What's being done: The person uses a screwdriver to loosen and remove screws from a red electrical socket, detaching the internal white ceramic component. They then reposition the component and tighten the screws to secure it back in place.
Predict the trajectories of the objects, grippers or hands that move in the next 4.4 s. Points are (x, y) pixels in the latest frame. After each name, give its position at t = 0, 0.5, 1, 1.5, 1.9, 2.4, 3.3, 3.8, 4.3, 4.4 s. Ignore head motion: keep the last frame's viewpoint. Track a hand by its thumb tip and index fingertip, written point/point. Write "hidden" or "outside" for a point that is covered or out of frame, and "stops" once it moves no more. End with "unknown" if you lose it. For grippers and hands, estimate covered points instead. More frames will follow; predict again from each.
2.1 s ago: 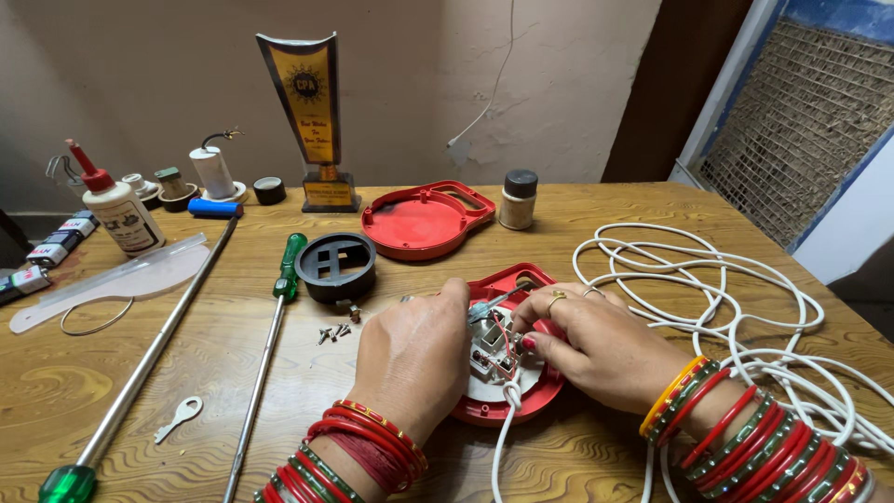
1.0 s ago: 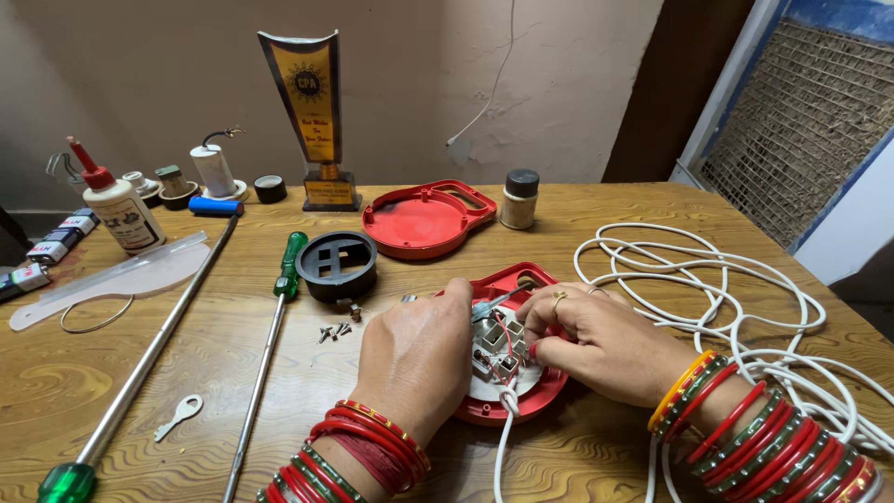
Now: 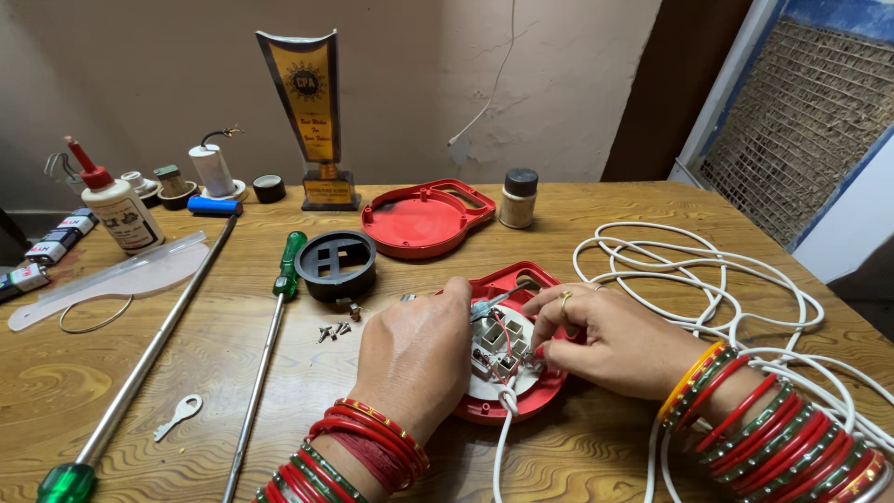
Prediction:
small clear tester screwdriver: (479, 309) (477, 308) (465, 280) (439, 320) (439, 339) (438, 338) (435, 340) (442, 352) (431, 370) (431, 368)
left hand: (452, 325)/(451, 312) (449, 320)/(447, 310) (457, 300)/(445, 272) (440, 334)/(425, 321) (441, 354)/(408, 357) (445, 357)/(413, 357) (445, 356)/(411, 354) (432, 354)/(422, 345) (425, 397)/(407, 366) (424, 397)/(410, 359)
right hand: (547, 352)/(538, 350) (522, 343)/(524, 323) (524, 366)/(512, 324) (521, 374)/(512, 308) stops

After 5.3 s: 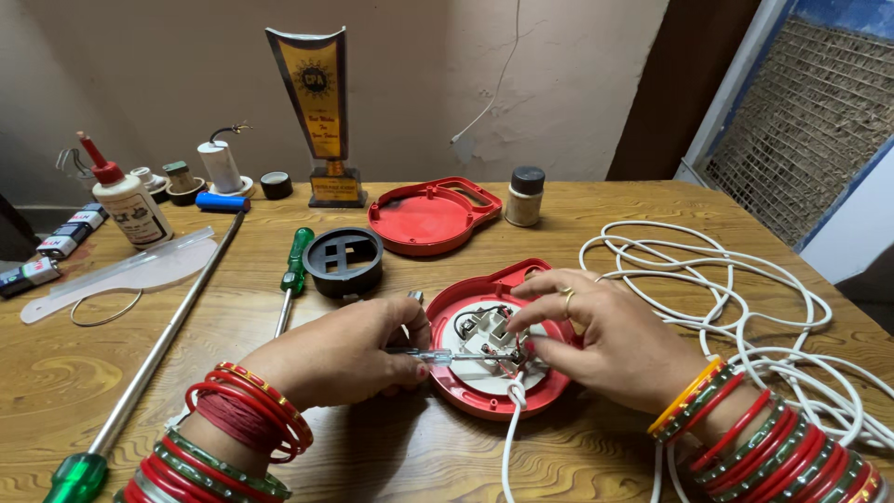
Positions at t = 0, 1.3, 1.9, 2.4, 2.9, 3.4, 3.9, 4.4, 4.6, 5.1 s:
small clear tester screwdriver: (434, 356) (411, 339) (452, 290) (501, 315) (503, 314) (507, 313) (517, 320) (518, 320) (517, 319) (526, 325)
left hand: (430, 373)/(418, 357) (410, 352)/(394, 345) (449, 299)/(443, 283) (514, 335)/(496, 324) (517, 351)/(501, 333) (520, 352)/(509, 334) (511, 351)/(498, 346) (521, 346)/(502, 344) (515, 357)/(497, 339) (518, 350)/(502, 346)
right hand: (540, 349)/(511, 324) (525, 360)/(510, 341) (527, 357)/(518, 338) (530, 355)/(525, 328) (531, 349)/(524, 325) (539, 345)/(523, 324) (543, 361)/(542, 338) (537, 367)/(543, 339) (535, 366)/(548, 340) (538, 365)/(520, 324)

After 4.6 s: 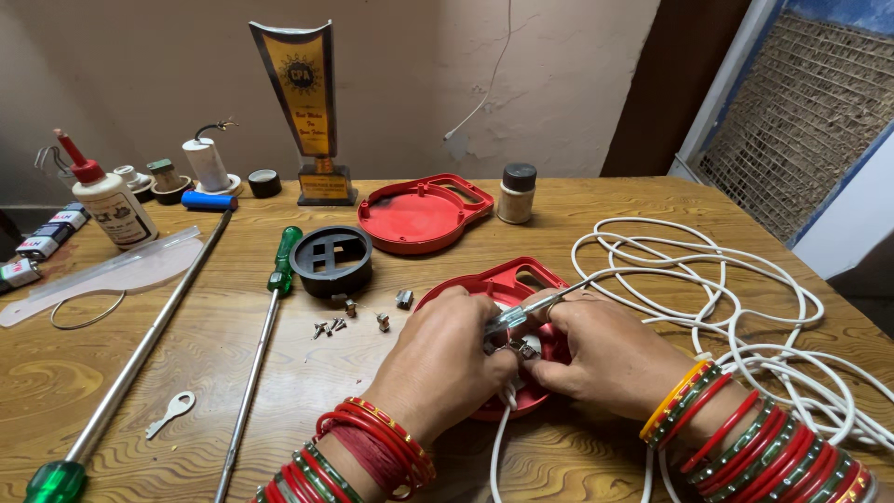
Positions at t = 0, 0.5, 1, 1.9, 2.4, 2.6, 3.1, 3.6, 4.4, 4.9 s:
small clear tester screwdriver: (508, 320) (517, 327) (509, 326) (509, 320) (496, 312) (495, 309) (488, 303) (486, 306) (497, 315) (493, 311)
left hand: (506, 359)/(488, 340) (508, 352)/(492, 348) (509, 349)/(486, 349) (515, 343)/(482, 346) (513, 325)/(485, 341) (516, 322)/(484, 338) (498, 322)/(474, 313) (486, 323)/(479, 297) (509, 348)/(491, 311) (500, 338)/(487, 307)
right hand: (527, 367)/(539, 341) (529, 367)/(512, 325) (534, 366)/(510, 326) (525, 369)/(541, 348) (527, 376)/(513, 325) (519, 378)/(517, 328) (522, 376)/(515, 329) (516, 378)/(516, 333) (517, 375)/(517, 335) (522, 375)/(516, 327)

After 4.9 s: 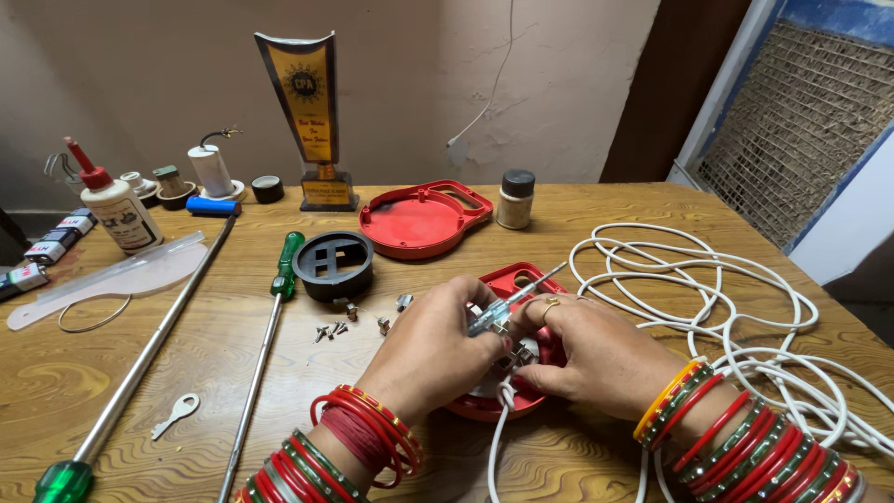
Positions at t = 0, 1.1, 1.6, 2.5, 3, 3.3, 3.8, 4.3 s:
small clear tester screwdriver: (493, 314) (493, 320) (484, 319) (431, 272) (427, 273) (423, 273) (399, 258) (414, 312)
left hand: (500, 341)/(487, 311) (497, 336)/(474, 326) (484, 340)/(453, 332) (445, 287)/(422, 280) (440, 290)/(414, 284) (437, 286)/(411, 277) (395, 256)/(383, 229) (387, 302)/(375, 303)
right hand: (522, 378)/(516, 331) (520, 378)/(512, 333) (515, 379)/(510, 334) (511, 367)/(515, 335) (531, 358)/(513, 331) (538, 352)/(518, 316) (521, 321)/(511, 281) (495, 311)/(483, 286)

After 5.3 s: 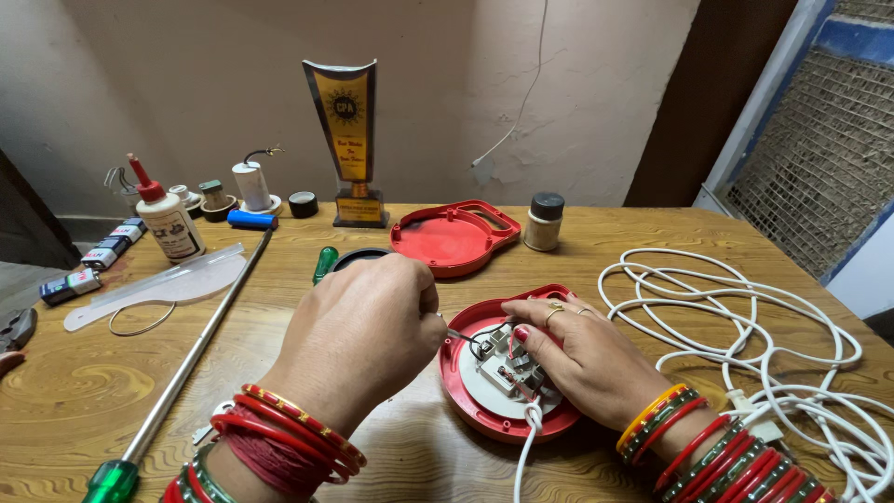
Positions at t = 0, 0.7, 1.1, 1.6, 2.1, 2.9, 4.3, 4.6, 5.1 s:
small clear tester screwdriver: (451, 333) (459, 335) (437, 328) (446, 327) (447, 324) (446, 324) (496, 255) (545, 246) (573, 254)
red socket housing with white insert: (511, 367) (517, 366) (515, 364) (514, 364) (514, 365) (515, 364) (546, 367) stops
left hand: (424, 318)/(420, 314) (442, 325)/(433, 321) (424, 322)/(416, 330) (437, 329)/(434, 313) (441, 323)/(436, 306) (436, 327)/(431, 312) (487, 273)/(483, 244) (531, 280)/(530, 243) (514, 283)/(511, 270)
right hand: (526, 333)/(512, 307) (533, 331)/(513, 306) (526, 327)/(512, 305) (530, 331)/(508, 313) (529, 331)/(509, 317) (527, 332)/(508, 319) (505, 272)/(475, 282) (546, 255)/(524, 271) (576, 264)/(554, 263)

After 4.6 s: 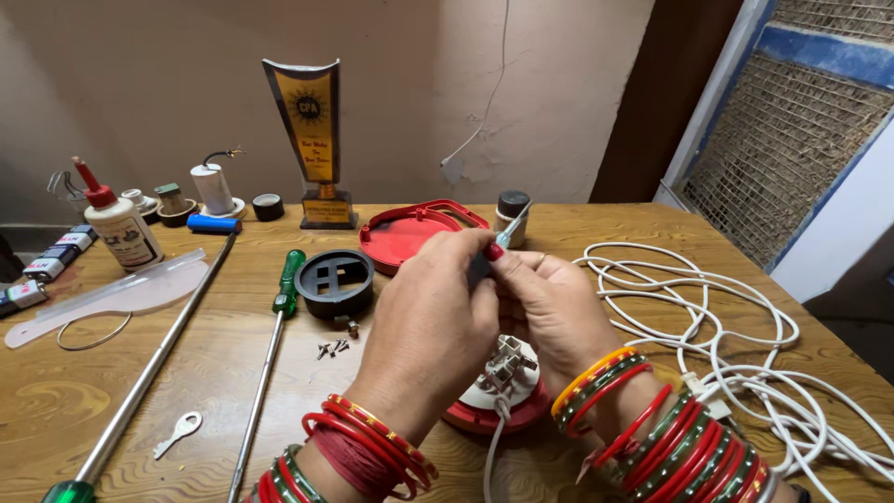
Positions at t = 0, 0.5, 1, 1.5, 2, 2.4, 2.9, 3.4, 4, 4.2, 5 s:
small clear tester screwdriver: (499, 243) (528, 250) (543, 304) (510, 309) (506, 306) (520, 306) (493, 310) (499, 304) (500, 296) (497, 291) (498, 285)
red socket housing with white insert: (499, 365) (499, 365) (478, 353) (477, 358) (480, 360) (484, 359) (481, 359) (482, 358) stops
left hand: (484, 277)/(483, 240) (469, 280)/(467, 268) (415, 329)/(411, 319) (420, 350)/(415, 329) (425, 349)/(419, 340) (432, 353)/(426, 337) (432, 352)/(426, 336) (431, 351)/(430, 332) (433, 353)/(427, 335) (432, 351)/(427, 334) (462, 355)/(427, 341)
right hand: (501, 252)/(481, 268) (531, 260)/(511, 260) (549, 304)/(545, 286) (517, 316)/(510, 291) (516, 310)/(504, 290) (530, 301)/(523, 301) (496, 318)/(492, 298) (501, 308)/(494, 294) (509, 293)/(499, 264) (511, 268)/(507, 252) (511, 257)/(508, 253)

